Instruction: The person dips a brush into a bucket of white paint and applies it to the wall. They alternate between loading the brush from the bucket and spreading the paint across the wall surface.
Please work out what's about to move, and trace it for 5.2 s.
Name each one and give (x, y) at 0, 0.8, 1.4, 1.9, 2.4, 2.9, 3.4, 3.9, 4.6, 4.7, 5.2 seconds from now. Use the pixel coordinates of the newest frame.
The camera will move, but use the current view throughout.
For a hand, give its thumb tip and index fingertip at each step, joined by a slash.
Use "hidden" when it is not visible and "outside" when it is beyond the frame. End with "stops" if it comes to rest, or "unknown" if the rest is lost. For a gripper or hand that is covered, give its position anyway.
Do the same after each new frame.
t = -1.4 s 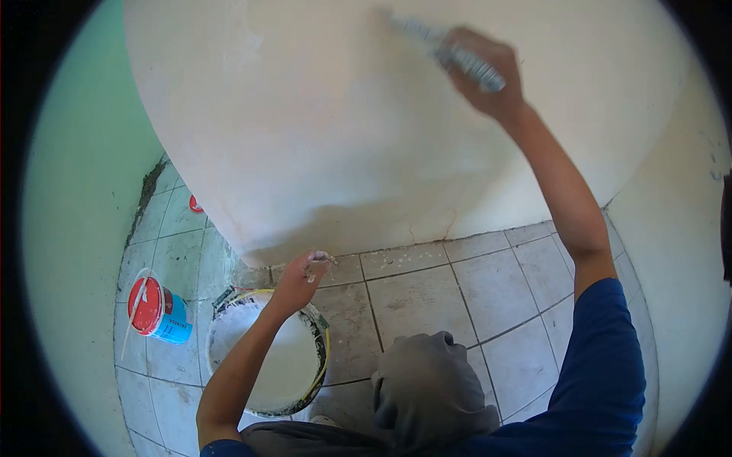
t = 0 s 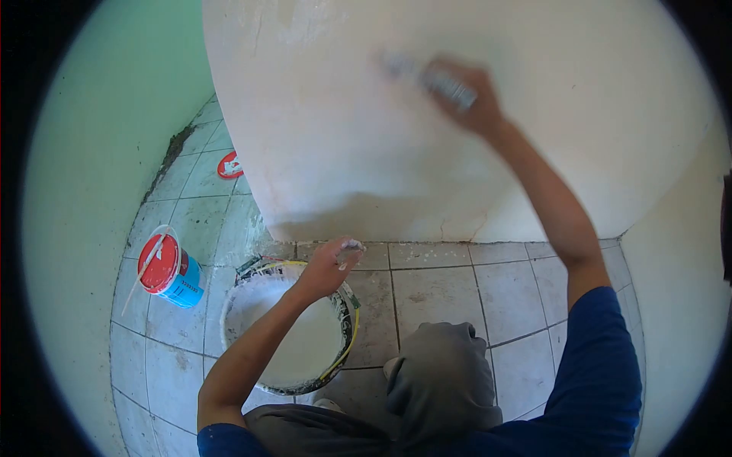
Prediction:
paint-covered flat brush: (426, 78) (378, 61) (304, 185) (299, 238) (279, 230) (273, 229) (285, 187) (342, 220) (477, 222) (475, 216) (448, 239)
left hand: (359, 255)/(359, 250) (308, 250)/(306, 245) (258, 247)/(260, 245) (241, 259)/(247, 262) (241, 259)/(245, 262) (240, 258)/(244, 263) (240, 258)/(243, 263) (240, 256)/(242, 258) (268, 242)/(268, 236) (294, 240)/(293, 232) (347, 240)/(348, 233)
right hand: (431, 87)/(420, 69) (378, 67)/(373, 59) (307, 196)/(297, 189) (306, 244)/(297, 241) (281, 237)/(274, 232) (274, 233)/(268, 229) (288, 193)/(280, 189) (347, 230)/(341, 225) (479, 242)/(477, 233) (474, 235)/(473, 227) (455, 256)/(449, 249)

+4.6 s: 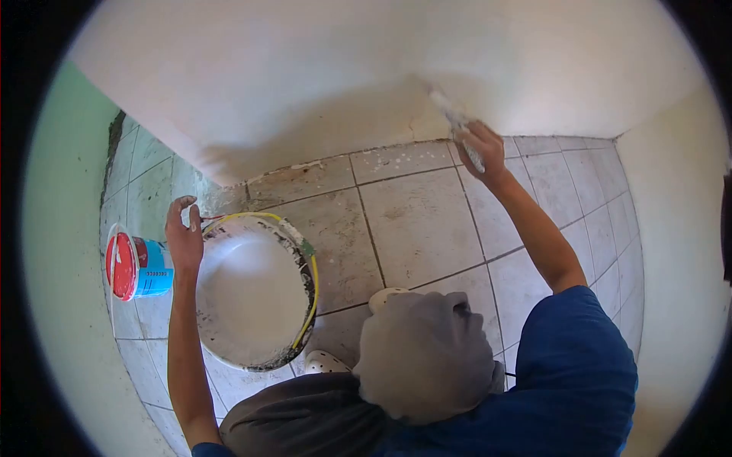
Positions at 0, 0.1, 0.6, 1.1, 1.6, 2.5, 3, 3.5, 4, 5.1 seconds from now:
paint-covered flat brush: (453, 118) (449, 110) (419, 141) (273, 248) (248, 267) (468, 160) (550, 104) (478, 140) (470, 128) (493, 87)
left hand: (193, 207)/(191, 200) (215, 196)/(213, 186) (273, 178)/(273, 167) (203, 198)/(202, 193) (201, 213)/(201, 206) (339, 139)/(343, 135) (390, 134)/(390, 131) (398, 138)/(395, 135) (404, 144)/(401, 141) (392, 148)/(386, 147)
right hand: (459, 145)/(455, 133) (452, 135)/(448, 126) (430, 162)/(422, 153) (290, 251)/(279, 248) (252, 276)/(245, 268) (480, 165)/(478, 161) (560, 111)/(558, 108) (487, 138)/(486, 140) (476, 131)/(476, 132) (504, 86)/(502, 86)

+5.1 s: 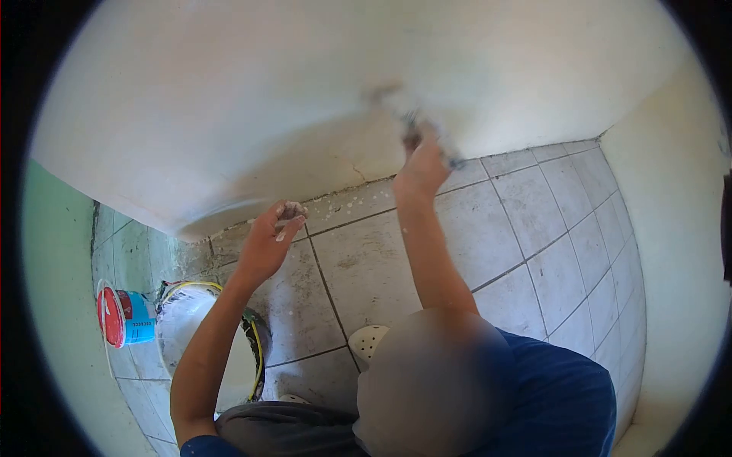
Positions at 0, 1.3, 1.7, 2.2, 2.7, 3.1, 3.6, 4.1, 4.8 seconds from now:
paint-covered flat brush: (414, 123) (370, 131) (217, 294) (197, 343) (212, 308) (371, 221) (383, 188) (378, 204) (353, 202)
left hand: (300, 219)/(299, 216) (283, 237)/(281, 233) (163, 294)/(165, 288) (158, 367)/(155, 359) (139, 324)/(148, 316) (246, 202)/(251, 196) (275, 221)/(278, 216) (279, 220)/(281, 216) (272, 221)/(276, 218)
right hand: (426, 120)/(427, 120) (380, 142)/(367, 132) (230, 300)/(223, 293) (197, 349)/(197, 336) (218, 291)/(214, 287) (381, 227)/(380, 223) (389, 184)/(391, 184) (374, 200)/(377, 200) (354, 202)/(354, 201)

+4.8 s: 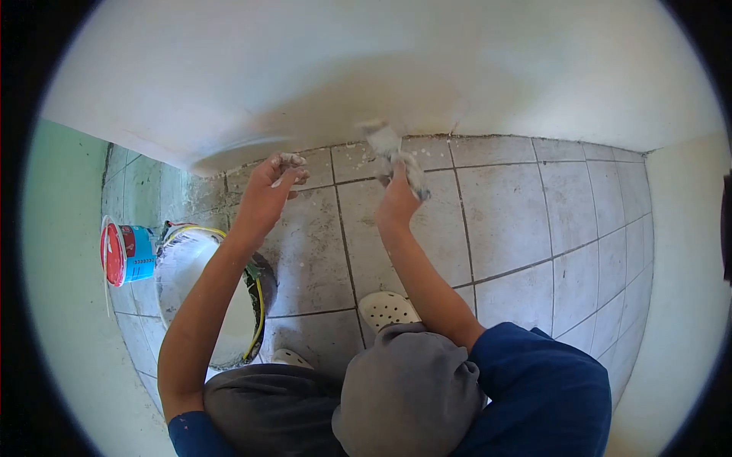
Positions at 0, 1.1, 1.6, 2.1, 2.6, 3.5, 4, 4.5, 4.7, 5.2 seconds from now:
paint-covered flat brush: (395, 158) (354, 151) (359, 167) (301, 146) (374, 130) (421, 134) (434, 146) (451, 145) (432, 151) (436, 143)
left hand: (296, 169)/(301, 165) (332, 214)/(328, 216) (318, 222)/(313, 221) (324, 227)/(319, 222) (333, 231)/(330, 228) (335, 235)/(330, 232) (348, 231)/(344, 230) (366, 223)/(358, 222) (401, 222)/(394, 216) (422, 207)/(417, 195)
right hand: (395, 158)/(396, 157) (354, 149)/(359, 149) (362, 169)/(362, 164) (313, 160)/(302, 153) (384, 144)/(373, 135) (430, 158)/(416, 143) (441, 163)/(427, 149) (455, 163)/(444, 149) (443, 169)/(429, 156) (454, 159)/(439, 148)

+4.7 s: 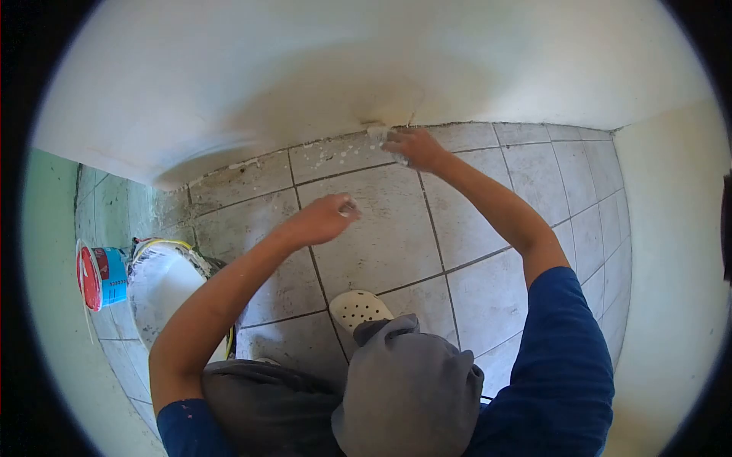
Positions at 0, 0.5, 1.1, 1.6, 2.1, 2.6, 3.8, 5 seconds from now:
paint-covered flat brush: (388, 143) (391, 134) (353, 127) (160, 320) (156, 261) (204, 239) (432, 139) (410, 144)
left hand: (358, 215)/(352, 211) (380, 199)/(375, 188) (292, 263)/(290, 258) (115, 388)/(130, 383) (81, 345)/(95, 327) (69, 193)/(84, 163) (378, 195)/(374, 191) (378, 206)/(375, 202)
right hand: (401, 160)/(385, 148) (411, 148)/(394, 139) (374, 136)/(370, 125) (166, 320)/(166, 317) (152, 250)/(152, 246) (203, 240)/(199, 239) (437, 137)/(440, 139) (411, 142)/(415, 143)

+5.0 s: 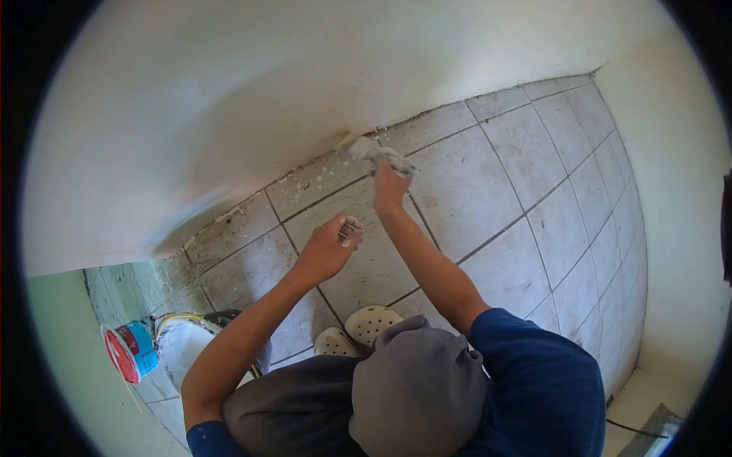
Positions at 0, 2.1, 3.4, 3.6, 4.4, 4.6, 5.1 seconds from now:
paint-covered flat brush: (379, 155) (411, 72) (443, 44) hidden (187, 214) (156, 370) (176, 355)
left hand: (358, 236)/(356, 230) (377, 242)/(375, 237) (371, 244)/(370, 241) (372, 242)/(371, 240) (153, 362)/(155, 346) (171, 420)/(167, 416) (166, 409)/(158, 409)
right hand: (379, 153)/(385, 152) (435, 89)/(425, 88) (468, 45)/(468, 46) unknown

